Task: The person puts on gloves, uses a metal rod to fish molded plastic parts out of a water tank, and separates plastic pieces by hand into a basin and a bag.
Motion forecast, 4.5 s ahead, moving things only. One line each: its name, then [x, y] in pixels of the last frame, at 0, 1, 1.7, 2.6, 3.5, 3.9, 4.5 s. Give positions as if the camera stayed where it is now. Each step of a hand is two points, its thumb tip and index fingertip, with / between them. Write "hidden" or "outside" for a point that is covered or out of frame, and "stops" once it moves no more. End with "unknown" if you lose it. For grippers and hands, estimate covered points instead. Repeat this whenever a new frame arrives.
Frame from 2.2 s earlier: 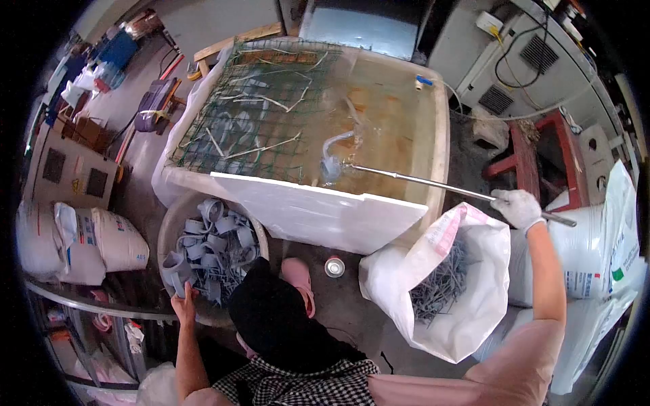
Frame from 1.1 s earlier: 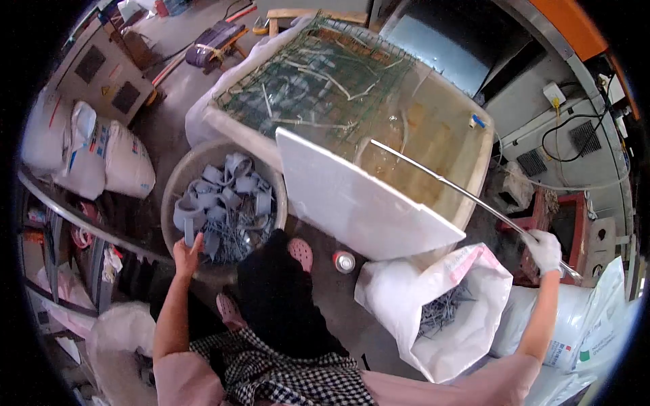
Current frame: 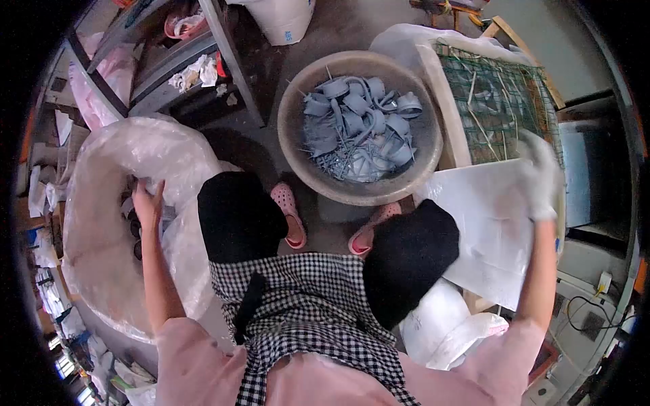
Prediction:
white foam board: [481, 233] [481, 233] [481, 233] [481, 233] [481, 233] [479, 228] [464, 221]
gray plastic ring with handle: hidden [357, 80] [373, 89] [384, 82] [555, 273] [536, 256] [521, 238]
left hand: [162, 181]/[146, 179] [337, 117]/[332, 95] [357, 112]/[346, 102] [364, 97]/[350, 104] [493, 231]/[500, 201] [500, 234]/[500, 205] [507, 238]/[502, 215]
right hand: [525, 153]/[528, 136] [382, 76]/[376, 83] [389, 90]/[388, 72] [420, 105]/[428, 89] [517, 249]/[520, 256] [503, 233]/[504, 242] [503, 215]/[496, 221]

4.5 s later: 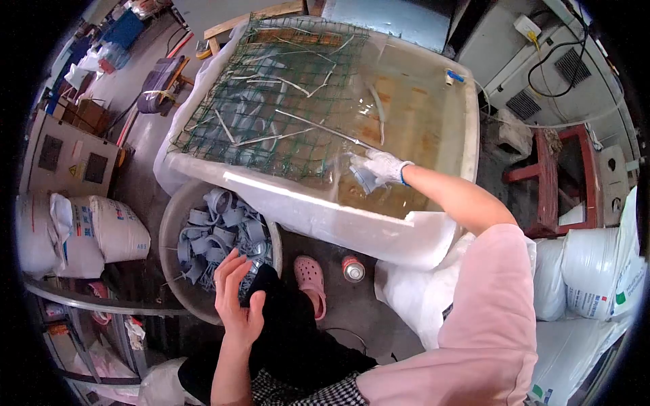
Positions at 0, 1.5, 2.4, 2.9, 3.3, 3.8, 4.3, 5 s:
long metal rod: [361, 143] [385, 158] [509, 236] [444, 198] [478, 214] [485, 228] [468, 213] [509, 216]
white foam board: [330, 219] [334, 241] [339, 252] [326, 251] [325, 256] [324, 262] stops
gray plastic ring with handle: [366, 177] [346, 189] [369, 249] [325, 185] [327, 206] [334, 207] hidden hidden
left hand: [262, 287]/[248, 267] [327, 251]/[322, 230] [321, 251]/[317, 240] [311, 250]/[308, 239] [304, 253]/[301, 243] [297, 255]/[298, 247] [303, 255]/[302, 245] [308, 254]/[305, 246]
right hand: [355, 160]/[366, 165] [458, 198]/[459, 197] [561, 250]/[565, 245] [453, 197]/[461, 193] [528, 231]/[530, 225] [534, 251]/[535, 244] [499, 225]/[502, 223] [532, 221]/[536, 211]

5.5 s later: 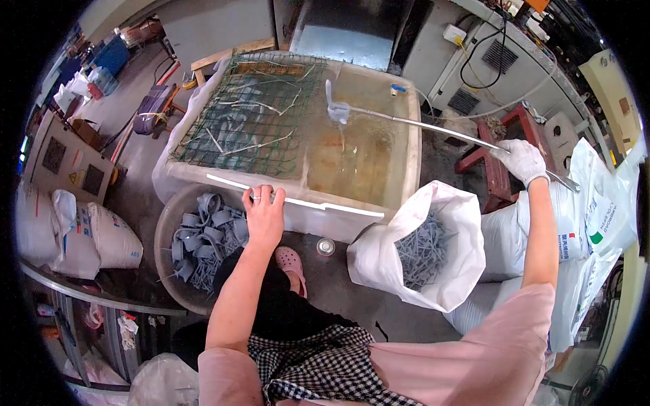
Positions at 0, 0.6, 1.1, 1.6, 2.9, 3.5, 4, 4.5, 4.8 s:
long metal rod: [462, 136] [441, 129] [387, 156] [384, 153] [421, 137] hidden hidden hidden hidden
white foam board: [298, 211] [297, 208] [299, 205] [298, 203] [305, 202] [293, 182] stops
gray plastic ring with handle: [337, 110] [339, 129] hidden hidden hidden hidden hidden hidden hidden
gray plastic ring with handle: hidden hidden hidden hidden hidden [163, 280] [175, 268] [182, 267] [153, 269]
left hand: [279, 204]/[279, 193] [280, 202]/[280, 191] [282, 200]/[281, 188] [280, 197]/[281, 188] [285, 194]/[287, 181] [201, 237]/[188, 223] [186, 274]/[181, 268] [183, 260]/[184, 260] [139, 252]/[148, 247]
right hand: [496, 152]/[500, 149] [460, 133]/[471, 132] [392, 161]/[401, 160] [395, 158]/[401, 157] [471, 139]/[481, 137] [401, 159]/[404, 157] [406, 135]/[406, 121] [210, 200]/[191, 182] [163, 260]/[156, 244]

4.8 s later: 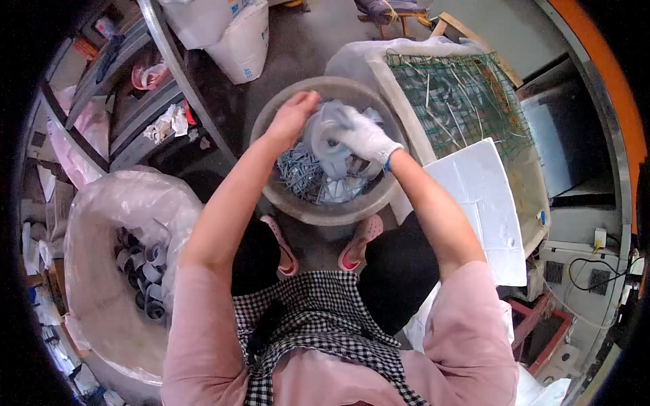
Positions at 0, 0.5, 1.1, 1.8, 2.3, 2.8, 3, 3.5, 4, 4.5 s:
gray plastic ring with handle: [328, 132] [343, 100] [313, 85] [275, 84] [293, 100] [287, 119] [294, 117] [282, 109] [282, 109] [272, 110]
gray plastic ring with handle: hidden hidden hidden [373, 155] [365, 138] [366, 113] [352, 117] [337, 88] [339, 95] [331, 97]
left hand: [314, 92]/[323, 99] [318, 108]/[310, 120] [305, 128]/[291, 126] [304, 121]/[309, 117] [305, 123]/[305, 136] [306, 117]/[320, 118] [318, 133]/[329, 117] [321, 140]/[326, 115] [325, 146]/[327, 115] [325, 149]/[324, 125]
right hand: [333, 132]/[338, 108] [400, 101]/[377, 111] [362, 173]/[365, 174] [363, 131]/[374, 132] [389, 99]/[373, 105] [390, 113]/[381, 108] [393, 114]/[389, 108] [357, 100]/[354, 107] [337, 105]/[330, 107] [327, 138]/[322, 125]

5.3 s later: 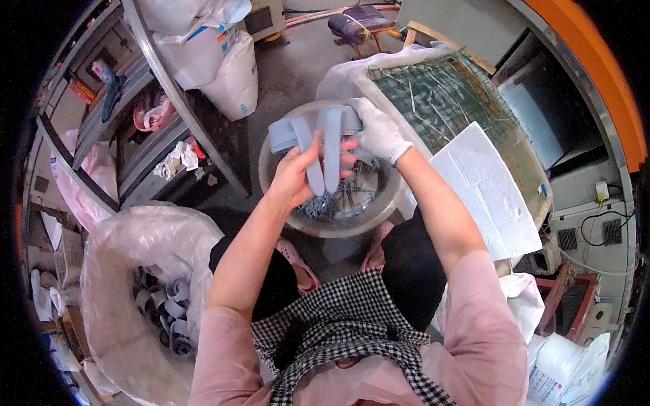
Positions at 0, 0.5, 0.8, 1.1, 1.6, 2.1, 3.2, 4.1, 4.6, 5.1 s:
gray plastic ring with handle: [291, 138] [148, 281] hidden hidden hidden hidden hidden hidden hidden hidden
gray plastic ring with handle: [339, 124] [168, 268] hidden hidden hidden hidden hidden hidden hidden hidden
gray plastic ring with handle: hidden hidden [321, 152] [321, 163] [315, 142] [277, 126] [286, 131] [308, 115] stops
gray plastic ring with handle: hidden hidden hidden hidden hidden hidden [328, 128] [356, 156] stops
left hand: [316, 139]/[337, 127] [132, 282]/[143, 285] [121, 300]/[134, 300] [155, 210]/[149, 206] [316, 144]/[314, 167] [249, 125]/[260, 142] [320, 142]/[309, 131] [314, 160]/[309, 167] unknown
right hand: [352, 134]/[347, 100] [375, 172]/[370, 154] [334, 159]/[334, 151] [326, 158]/[324, 154] [320, 125]/[324, 140] [328, 148]/[331, 140] [320, 117]/[315, 127] [355, 151]/[347, 146] [365, 164]/[347, 143] [357, 157]/[352, 139]

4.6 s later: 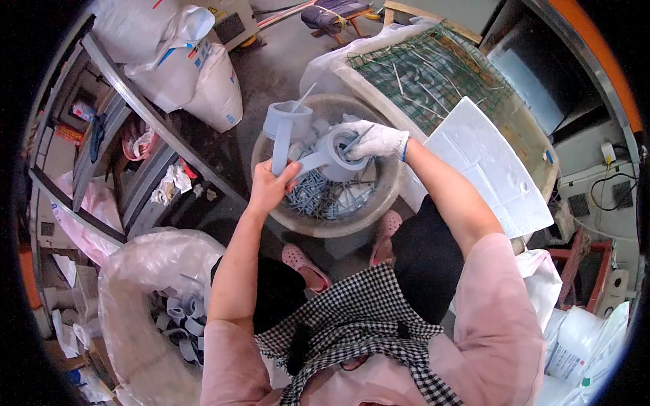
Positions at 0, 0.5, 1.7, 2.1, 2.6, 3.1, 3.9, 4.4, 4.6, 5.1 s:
gray plastic ring with handle: [284, 120] [284, 120] [308, 123] [327, 134] [328, 137] [326, 134] [323, 134] [321, 135] [323, 137] [310, 141]
gray plastic ring with handle: [341, 153] [339, 153] [346, 162] [366, 186] [358, 188] [362, 187] [359, 190] [357, 184] [358, 182] [350, 166]
right hand: [351, 161]/[330, 141] [343, 153]/[335, 136] [349, 139]/[328, 117] [331, 130]/[326, 100] [338, 136]/[328, 109] [340, 132]/[325, 107] [330, 125]/[315, 106] [328, 126]/[319, 114] [324, 128]/[317, 117] [336, 104]/[339, 92]

